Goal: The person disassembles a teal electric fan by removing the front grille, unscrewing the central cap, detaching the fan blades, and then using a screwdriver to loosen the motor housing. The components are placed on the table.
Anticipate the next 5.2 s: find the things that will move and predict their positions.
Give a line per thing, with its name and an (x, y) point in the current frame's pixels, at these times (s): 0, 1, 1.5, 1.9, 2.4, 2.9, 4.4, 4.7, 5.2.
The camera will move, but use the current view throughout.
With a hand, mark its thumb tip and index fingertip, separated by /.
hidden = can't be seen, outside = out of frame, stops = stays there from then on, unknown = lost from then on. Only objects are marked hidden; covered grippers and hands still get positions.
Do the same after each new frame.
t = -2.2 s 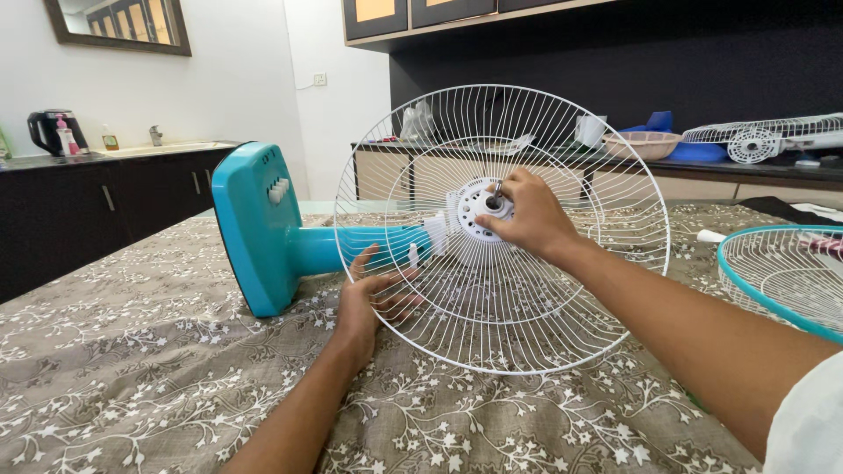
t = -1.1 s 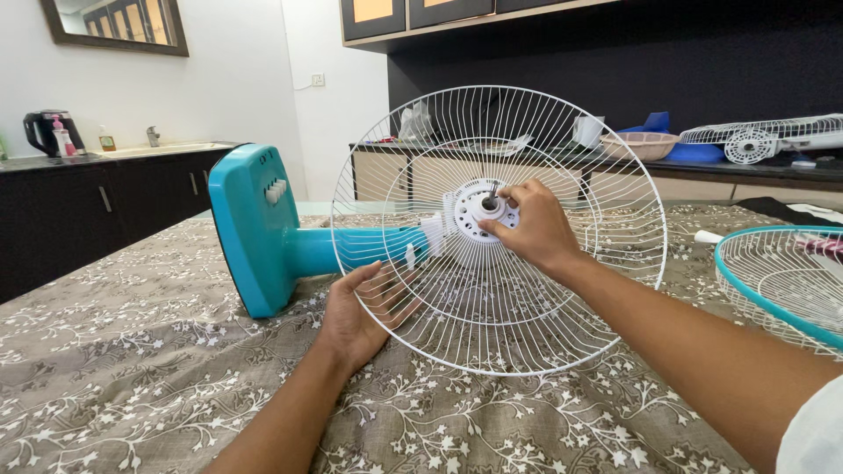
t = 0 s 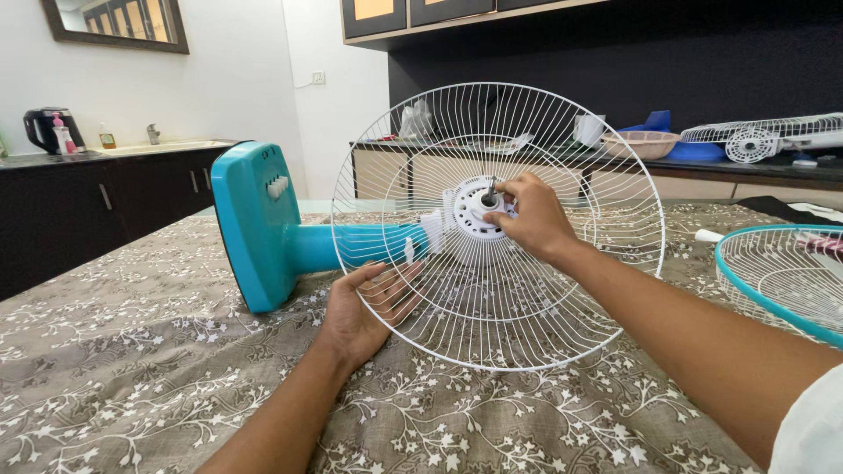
right hand: (483, 222)/(493, 197) (490, 226)/(492, 195) (476, 225)/(501, 198) (487, 226)/(481, 198) (486, 224)/(501, 190) (499, 220)/(480, 194) (504, 222)/(491, 174) (508, 213)/(507, 177) (478, 227)/(501, 198)

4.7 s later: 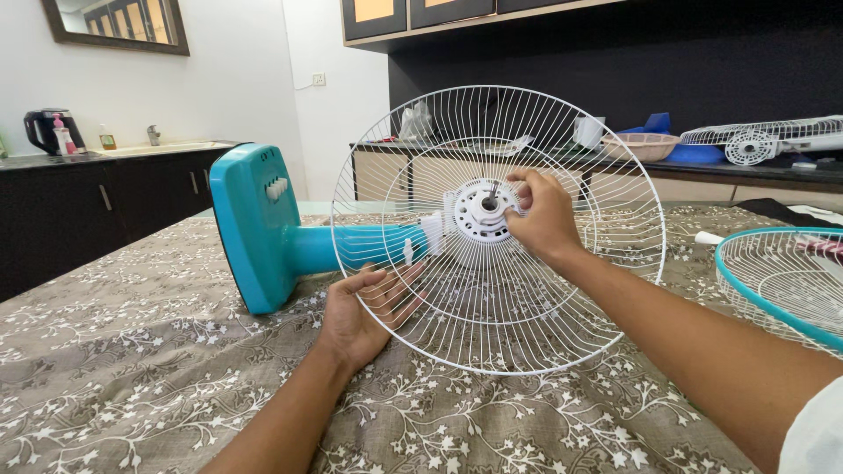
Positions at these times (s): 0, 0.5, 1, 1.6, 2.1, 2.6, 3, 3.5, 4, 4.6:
right hand: (508, 215)/(506, 180) (478, 229)/(501, 201) (509, 212)/(513, 189) (477, 239)/(491, 195) (474, 231)/(507, 206) (465, 236)/(497, 195) (466, 240)/(499, 199) (468, 233)/(508, 205) (466, 242)/(491, 194) (468, 238)/(498, 198)

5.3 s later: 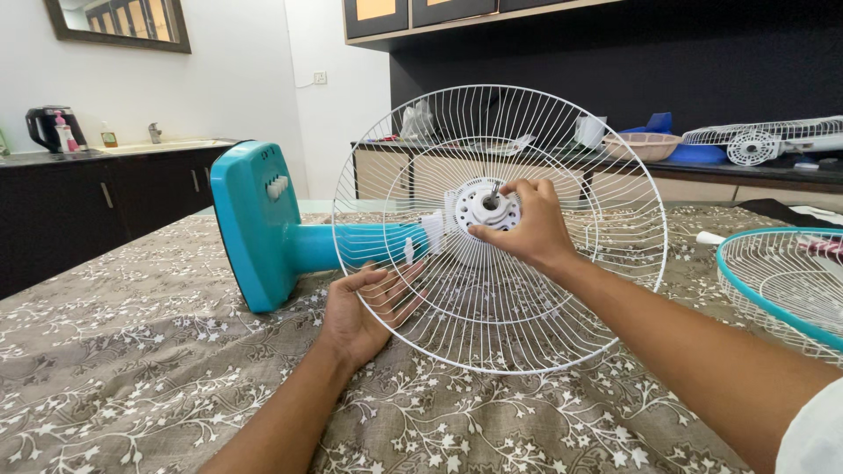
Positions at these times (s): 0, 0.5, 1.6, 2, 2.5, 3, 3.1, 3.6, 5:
right hand: (469, 235)/(504, 199) (466, 236)/(500, 191) (476, 232)/(506, 198) (477, 234)/(499, 190) (479, 233)/(501, 194) (491, 227)/(485, 187) (495, 227)/(484, 184) (481, 224)/(489, 186) (476, 219)/(492, 188)

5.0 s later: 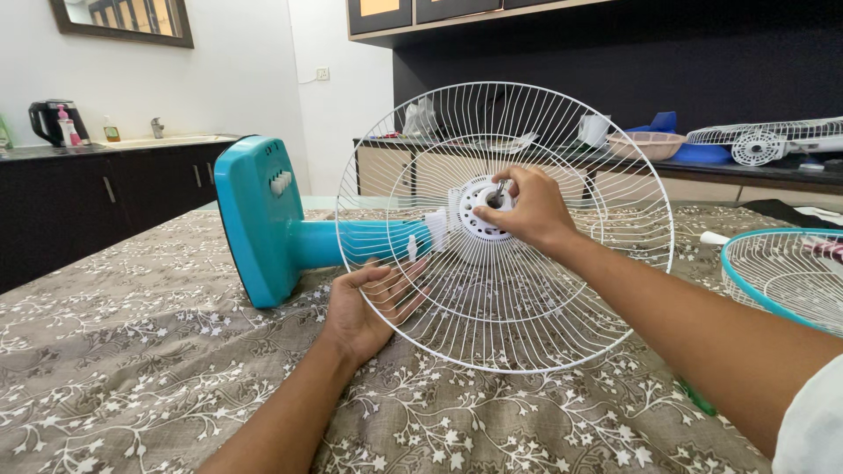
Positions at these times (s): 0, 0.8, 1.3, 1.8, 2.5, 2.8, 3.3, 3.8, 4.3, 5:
white plastic lock nut: (495, 199) (494, 200) (508, 189) (504, 199) (495, 177) (593, 148) (790, 275) (816, 292) outside outside
left hand: (387, 272)/(392, 255) (385, 273)/(389, 257) (384, 272)/(389, 261) (383, 271)/(391, 262) (383, 273)/(385, 262) (383, 271)/(389, 264) (380, 270)/(382, 268) (380, 275)/(388, 264) (381, 272)/(385, 264) (299, 247)/(385, 250)
right hand: (477, 217)/(494, 187) (485, 222)/(493, 188) (493, 214)/(506, 180) (493, 221)/(511, 176) (477, 201)/(495, 161) (562, 175)/(600, 131) (755, 276)/(797, 266) (771, 299)/(814, 288) (639, 250)/(698, 216) (666, 251)/(645, 243)

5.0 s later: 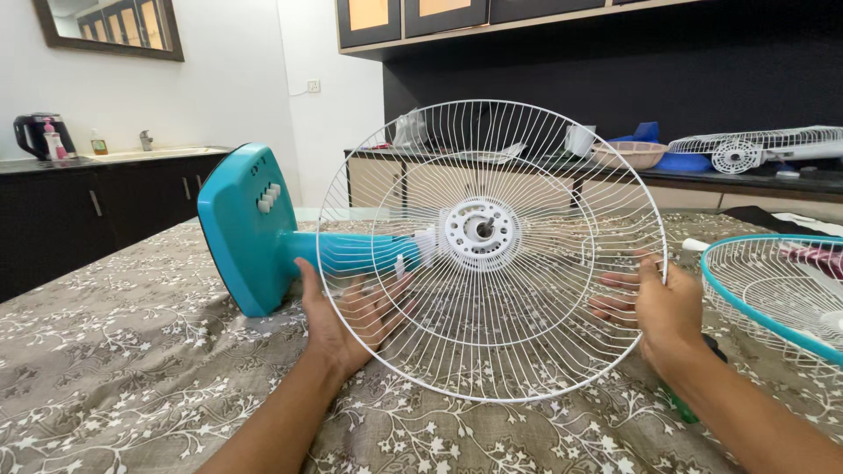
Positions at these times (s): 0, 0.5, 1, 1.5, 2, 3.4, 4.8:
white wire fan grille: (489, 245) (502, 263) (516, 287) (537, 284) (592, 251) (742, 270) (750, 259)
teal fan body with white motor: (316, 253) (317, 249) (314, 254) (318, 271) stops
left hand: (292, 259)/(377, 261) (295, 262)/(382, 270) (299, 262)/(392, 267) (314, 265)/(386, 278) (316, 262)/(370, 279) stops
right hand: (650, 259)/(630, 251) (680, 240)/(660, 243) (703, 245)/(680, 250) (728, 252)/(706, 254) (787, 280)/(762, 288) (783, 385)/(760, 340) (751, 328)/(765, 336)

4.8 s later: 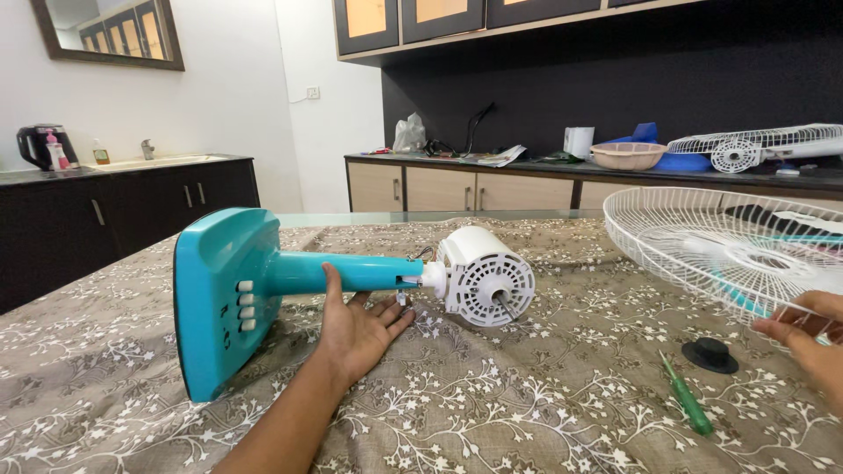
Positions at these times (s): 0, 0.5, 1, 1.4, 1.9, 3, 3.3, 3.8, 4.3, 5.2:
white wire fan grille: (753, 257) (786, 264) (794, 276) stops
teal fan body with white motor: (324, 273) (325, 274) (327, 269) (327, 270) (327, 270) (319, 275) (308, 277) (308, 285) stops
green-handled screwdriver: (685, 396) (685, 396) (687, 396) (646, 398) (574, 317) hidden hidden hidden (583, 307) (529, 318)
left hand: (322, 264)/(371, 285) (365, 269)/(378, 284) (369, 267)/(380, 283) (378, 269)/(388, 279) (378, 273)/(382, 278) (383, 272)/(379, 272) (380, 268)/(372, 276) (375, 273)/(375, 298) (413, 266)/(403, 344) (471, 311)/(460, 264)
right hand: (757, 326)/(772, 335) (763, 312)/(777, 305) (637, 341)/(642, 324) (604, 355)/(605, 335) (563, 294)/(542, 287) (500, 321)/(524, 255) (492, 325)/(513, 260) (500, 332)/(510, 268) (560, 297)/(541, 268) (515, 315)/(517, 304)

